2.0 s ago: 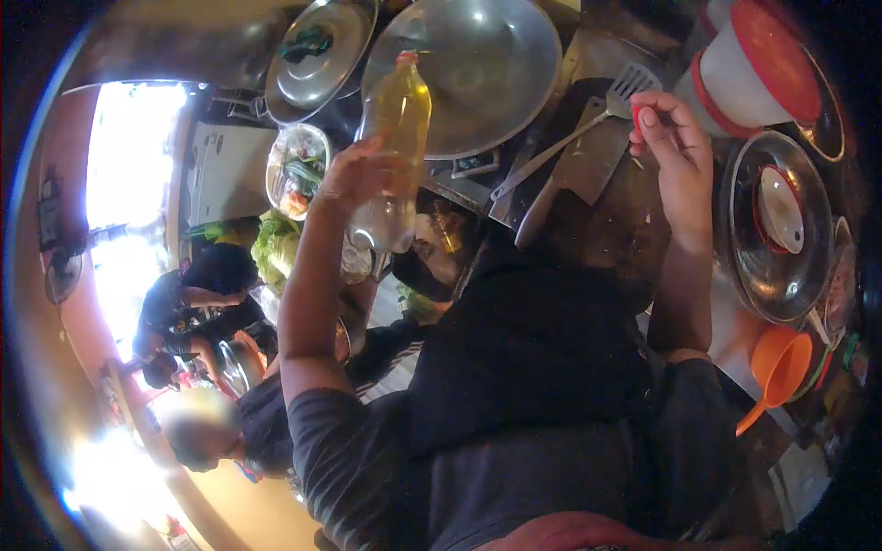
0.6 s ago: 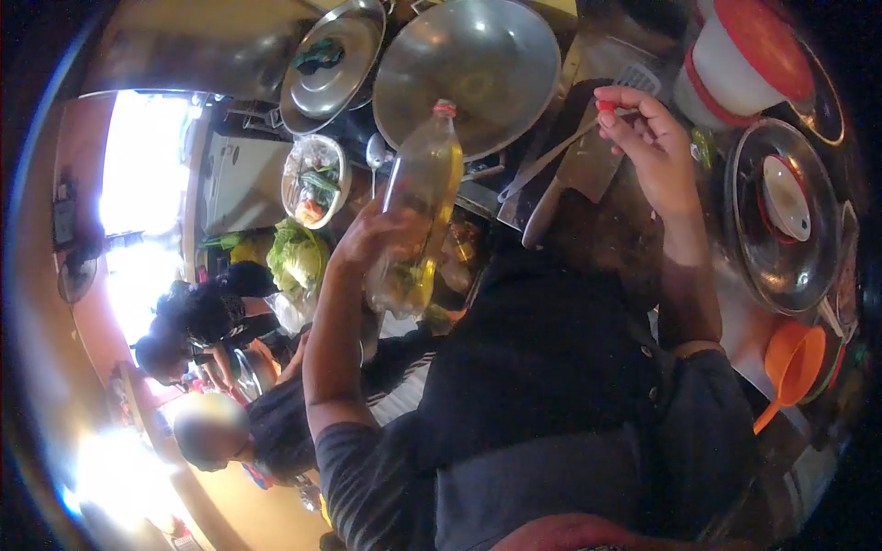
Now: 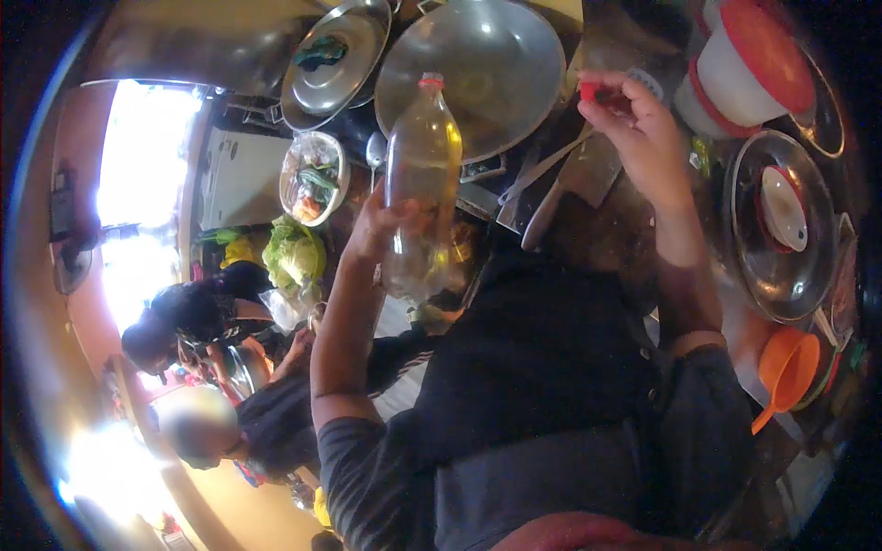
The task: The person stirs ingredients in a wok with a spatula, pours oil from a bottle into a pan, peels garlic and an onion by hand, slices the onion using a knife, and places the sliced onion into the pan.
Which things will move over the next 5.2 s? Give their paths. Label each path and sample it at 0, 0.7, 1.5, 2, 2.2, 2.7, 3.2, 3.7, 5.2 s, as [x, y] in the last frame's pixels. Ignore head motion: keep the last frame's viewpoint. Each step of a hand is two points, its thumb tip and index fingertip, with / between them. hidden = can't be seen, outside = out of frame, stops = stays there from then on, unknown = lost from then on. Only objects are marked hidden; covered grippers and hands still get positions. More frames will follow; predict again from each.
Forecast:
clear plastic bottle of cooking oil: [422, 190] [512, 252] [503, 221] [496, 195] [514, 119] [597, 3] [640, 24] [639, 23] [620, 1]
red bottle cap: [588, 91] [501, 209] [416, 237] [397, 175] [515, 55] outside outside hidden outside
left hand: [413, 209]/[415, 171] [453, 323]/[482, 227] unknown
right hand: [582, 105]/[581, 77] [553, 195]/[520, 190] [514, 196]/[483, 181] [498, 106]/[464, 85] [473, 6]/outside outside outside outside unknown

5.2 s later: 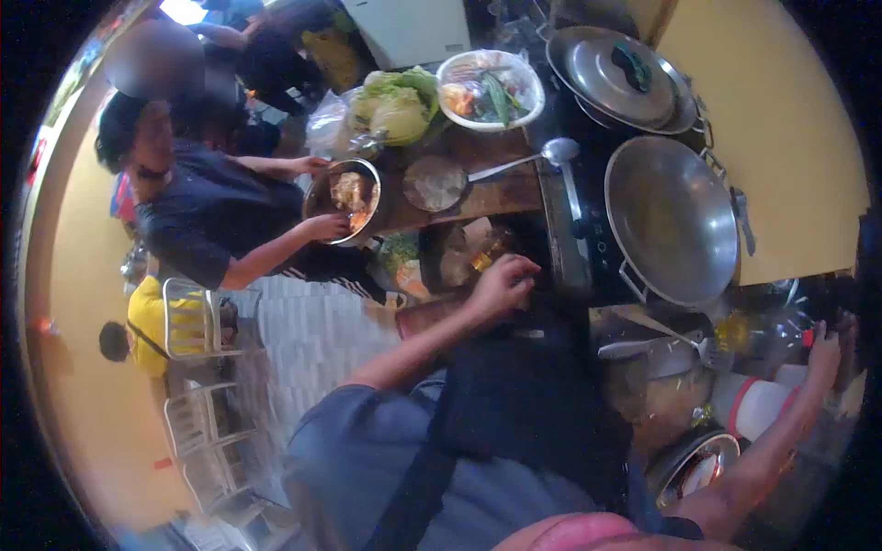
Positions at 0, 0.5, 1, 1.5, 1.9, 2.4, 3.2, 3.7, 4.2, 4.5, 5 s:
white plastic basket of vegetables: [491, 90] [491, 90] [490, 95] [495, 122] stops
green bitter gourd: [499, 98] [499, 98] [499, 98] [499, 98] [499, 119] [480, 102] [469, 105] [463, 115] stops
clear plastic produce bag: hidden [500, 54] [500, 54] [500, 54] [500, 54] [500, 73] [488, 49] [490, 60] [484, 72] stops
left hand: [530, 281]/[534, 269] [475, 141]/[478, 144] [481, 128]/[479, 131] [476, 158]/[481, 162] [491, 130]/[478, 130] [476, 130]/[476, 108] [453, 129]/[454, 107] [490, 121]/[494, 109] [491, 133]/[489, 130] [512, 124]/[507, 122] [512, 138]/[510, 124]
right hand: [828, 320]/[834, 328] [686, 226]/[693, 229] [504, 180]/[502, 193] [505, 203]/[503, 199] [524, 161]/[528, 162] [508, 105]/[513, 100] [500, 121]/[503, 118] [504, 130]/[510, 131] [522, 133]/[521, 129] [524, 131]/[523, 130] [522, 105]/[524, 102]

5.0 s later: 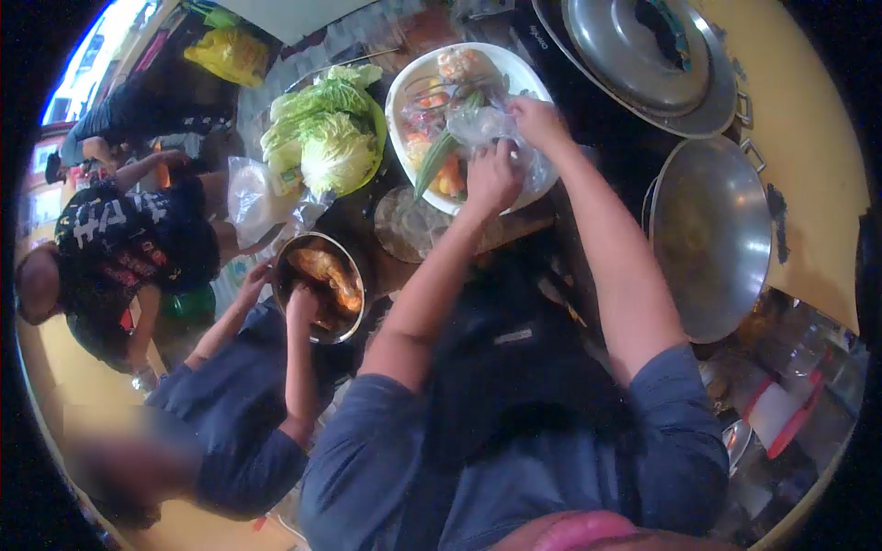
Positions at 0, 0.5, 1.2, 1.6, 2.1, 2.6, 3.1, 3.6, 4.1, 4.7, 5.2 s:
white garlic bulb: hidden hidden hidden hidden hidden hidden hidden [487, 176] [512, 217] [540, 278] [608, 405]
small red onion: hidden hidden hidden [496, 56] [495, 94] [469, 81] [474, 91] [546, 149] [549, 220] [622, 366] [648, 445]
left hand: [518, 168]/[509, 144] [517, 176]/[508, 141] [515, 175]/[501, 138] [515, 169]/[502, 140] [515, 171]/[504, 143] [514, 171]/[506, 143] [514, 172]/[497, 143] [496, 188]/[473, 157] [514, 239]/[506, 198] [532, 290]/[531, 263] [603, 420]/[616, 384]
right hand: [521, 108]/[521, 100] [511, 102]/[512, 97] [504, 80]/[497, 64] [493, 75]/[485, 54] [505, 98]/[502, 89] [464, 87]/[473, 72] [473, 100]/[488, 74] [536, 120]/[532, 131] [518, 236]/[520, 201] [542, 297]/[549, 271] [635, 451]/[651, 438]

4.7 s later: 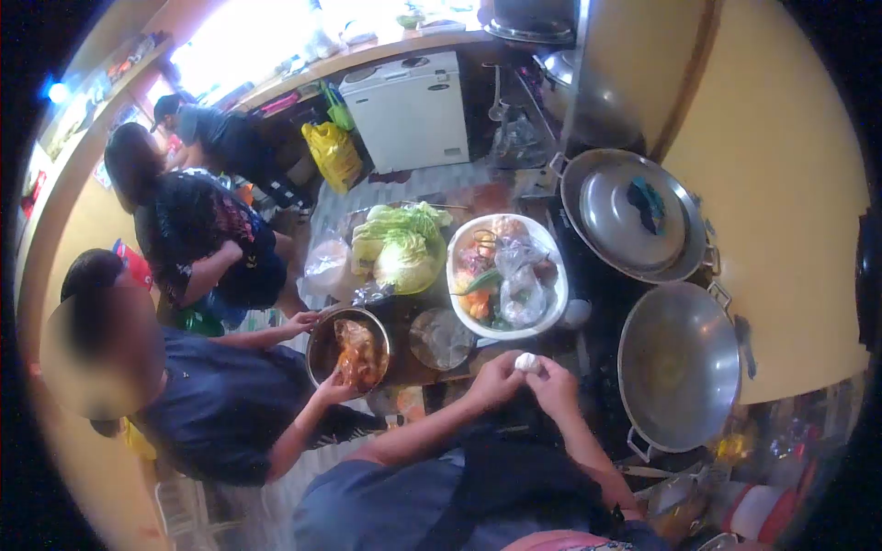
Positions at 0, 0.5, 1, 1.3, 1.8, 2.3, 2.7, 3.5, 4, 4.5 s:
white garlic bulb: [528, 364] [574, 468] [628, 539] [643, 546] [643, 537] [654, 531] [658, 537] [657, 536] [640, 549] [635, 538]
small red onion: [585, 429] [612, 518] outside hidden hidden hidden hidden hidden hidden outside
left hand: [521, 372]/[524, 356] [568, 474]/[582, 452] [620, 545]/[633, 527] outside/[646, 536] outside/[644, 534] [648, 543]/[656, 525] [649, 548]/[664, 529] [648, 547]/[658, 534] outside/[648, 546] [634, 550]/[636, 539]
right hand: [527, 375]/[535, 360] [601, 523]/[618, 510] outside/[667, 546] outside/[650, 538] outside/[645, 540] [652, 541]/[656, 536] [658, 539]/[664, 537] [648, 541]/[659, 531] outside/[646, 531] [627, 536]/[643, 520]

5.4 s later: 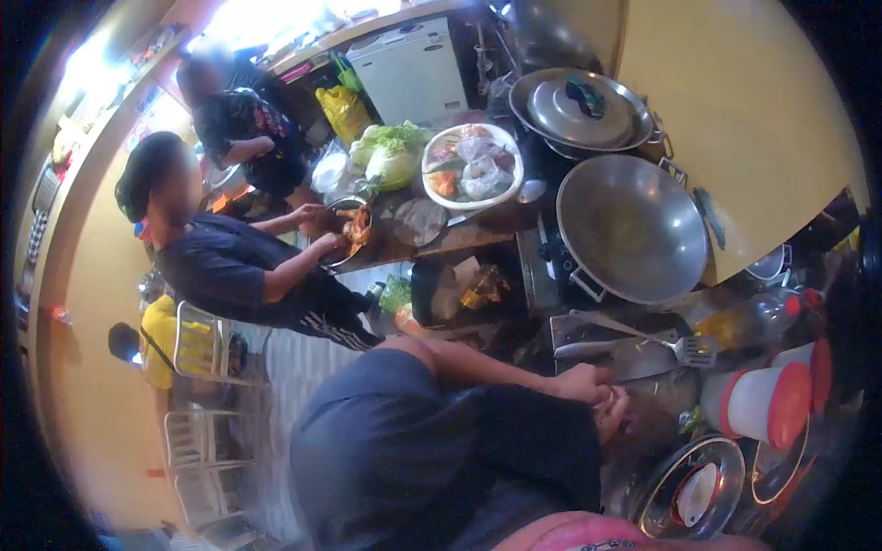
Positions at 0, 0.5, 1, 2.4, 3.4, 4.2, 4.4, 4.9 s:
white garlic bulb: [608, 397] hidden hidden [618, 402] hidden hidden hidden [624, 423]
left hand: [607, 392]/[603, 390] [604, 393]/[602, 392] [608, 390]/[604, 391] [617, 394]/[614, 394] [626, 395]/[621, 391] [614, 416]/[612, 426] [614, 417]/[613, 428] [635, 395]/[636, 399]
right hand: [606, 395]/[612, 387] [597, 395]/[606, 386] [599, 394]/[608, 388] [615, 403]/[620, 391] [626, 405]/[627, 397] [598, 422]/[616, 420] [599, 423]/[614, 422] [648, 434]/[649, 432]

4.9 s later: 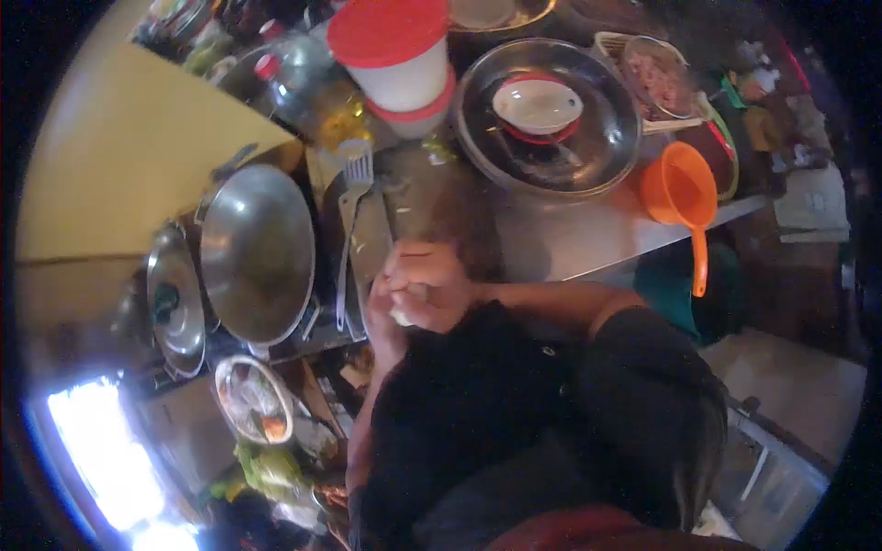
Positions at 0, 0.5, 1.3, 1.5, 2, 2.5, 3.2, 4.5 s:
white garlic bulb: [407, 309] [384, 254] [383, 254] [391, 257] [404, 254] [421, 282] hidden hidden
left hand: [379, 290]/[395, 268] [372, 247]/[382, 240] [387, 238]/[392, 248] [390, 243]/[400, 245] [390, 245]/[386, 242] [440, 285]/[405, 264] [431, 292]/[421, 286] [394, 269]/[415, 271]
right hand: [400, 300]/[401, 296] [383, 243]/[383, 235] [392, 235]/[383, 232] [401, 238]/[393, 236] [404, 225]/[396, 227] [410, 254]/[402, 258] [431, 280]/[426, 269] [415, 274]/[419, 265]

